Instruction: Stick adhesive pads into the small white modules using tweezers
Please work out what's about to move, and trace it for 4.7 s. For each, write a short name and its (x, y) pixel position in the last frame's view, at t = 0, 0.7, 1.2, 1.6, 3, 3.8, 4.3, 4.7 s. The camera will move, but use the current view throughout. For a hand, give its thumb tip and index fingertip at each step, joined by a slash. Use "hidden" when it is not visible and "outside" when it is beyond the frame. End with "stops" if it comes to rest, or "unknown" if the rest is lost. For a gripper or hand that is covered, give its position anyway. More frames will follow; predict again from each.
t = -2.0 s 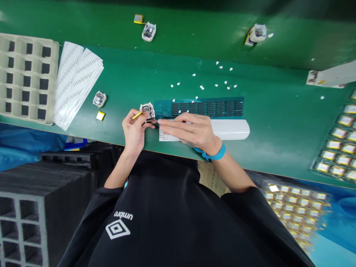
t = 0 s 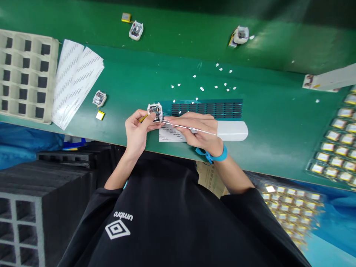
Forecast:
metal tweezers: (188, 128) (196, 120) (195, 121) (193, 119) (198, 121) (192, 118) (186, 124) (179, 133)
small white module with yellow battery: (155, 112) (156, 111) (158, 111) hidden (99, 18) (99, 18) hidden hidden
small white module with yellow battery: (136, 30) (136, 30) (136, 30) (136, 30) (168, 110) (162, 113) (163, 117) (169, 116)
left hand: (161, 112)/(151, 118) (162, 114)/(152, 117) (169, 117)/(155, 115) unknown
right hand: (175, 127)/(166, 123) (184, 118)/(177, 110) (182, 120)/(175, 113) (182, 117)/(176, 109) (189, 122)/(183, 113) (190, 123)/(181, 115) (179, 125)/(175, 120) (170, 126)/(168, 125)

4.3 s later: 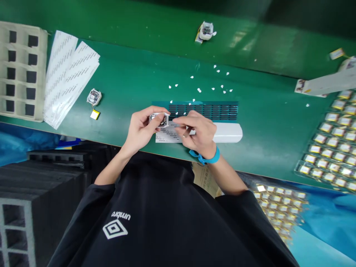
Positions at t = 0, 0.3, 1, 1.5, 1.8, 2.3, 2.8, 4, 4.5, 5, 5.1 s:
metal tweezers: (182, 126) (176, 134) (191, 126) (209, 109) (181, 126) (175, 133) (190, 117) (205, 138) (223, 136) (214, 121) (212, 121)
small white module with yellow battery: (160, 119) (165, 119) (165, 122) (163, 119) (164, 120) (165, 122) (172, 127) (172, 139) (172, 139) (176, 131) (174, 131)
left hand: (166, 114)/(169, 117) (164, 118)/(174, 117) (167, 118)/(173, 118) (166, 116)/(169, 115) (166, 117)/(164, 111) (170, 121)/(166, 117) (174, 125)/(167, 124) (171, 143)/(174, 143) (172, 141)/(176, 141) (180, 141)/(182, 121) (179, 141)/(182, 122)
right hand: (176, 127)/(171, 122) (167, 128)/(165, 127) (176, 117)/(170, 115) (185, 105)/(183, 94) (175, 116)/(167, 110) (180, 120)/(166, 114) (169, 122)/(168, 123) (203, 131)/(188, 139) (219, 130)/(205, 133) (205, 116)/(191, 125) (202, 116)/(190, 126)

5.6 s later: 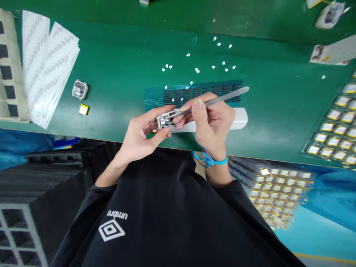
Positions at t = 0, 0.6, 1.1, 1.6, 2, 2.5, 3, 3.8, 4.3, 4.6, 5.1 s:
metal tweezers: (208, 103) (186, 105) (184, 110) (184, 108) (212, 80) (169, 115) (167, 119) (180, 112) (184, 112) (185, 114) (186, 123)
small white module with yellow battery: (167, 120) (149, 118) (140, 108) (127, 93) (111, 74) (138, 83) (140, 86) (144, 88) (144, 90) (146, 93) (149, 100)
blue sheet of black adhesive pads: (194, 95) (194, 95) (194, 95) (191, 85) stops
left hand: (174, 129)/(177, 110) (151, 118)/(158, 114) (155, 115)/(160, 114) (155, 115)/(159, 115) (117, 78)/(121, 82) (141, 82)/(136, 87) (143, 83)/(139, 88) (148, 85)/(143, 92) (148, 87)/(141, 95) (150, 90)/(144, 96) (153, 96)/(147, 103)
right hand: (193, 101)/(181, 113) (171, 107)/(164, 110) (172, 112)/(164, 109) (177, 105)/(163, 102) (196, 79)/(182, 64) (165, 111)/(149, 107) (162, 112)/(146, 108) (167, 111)/(159, 100) (168, 110)/(157, 106) (167, 114)/(157, 107) (174, 122)/(157, 117)

